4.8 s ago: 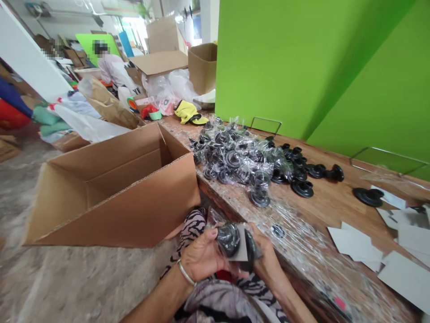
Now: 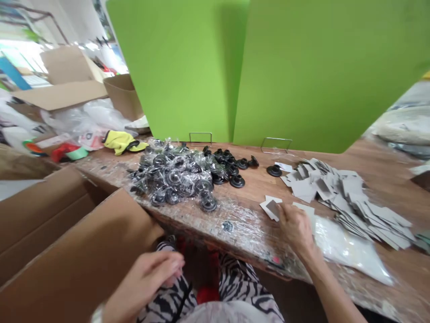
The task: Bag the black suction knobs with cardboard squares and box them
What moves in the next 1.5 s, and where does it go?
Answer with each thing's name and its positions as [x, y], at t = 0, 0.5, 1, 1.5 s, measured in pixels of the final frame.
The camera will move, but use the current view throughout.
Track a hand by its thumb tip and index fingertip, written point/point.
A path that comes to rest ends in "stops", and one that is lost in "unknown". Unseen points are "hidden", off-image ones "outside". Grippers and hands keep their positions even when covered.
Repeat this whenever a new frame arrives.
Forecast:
cardboard square: [273, 210] [189, 251] [196, 256] hidden
black suction knob in clear bag: [208, 203] [207, 201] [199, 221] [217, 218]
black suction knob in clear bag: hidden hidden [193, 244] [185, 252]
left hand: [192, 255]/[194, 261] [184, 239]/[189, 237] [200, 236]/[201, 234] [185, 241]/[186, 237]
right hand: [271, 208]/[270, 212] [207, 203]/[212, 197] [200, 245]/[200, 243] [210, 211]/[210, 213]

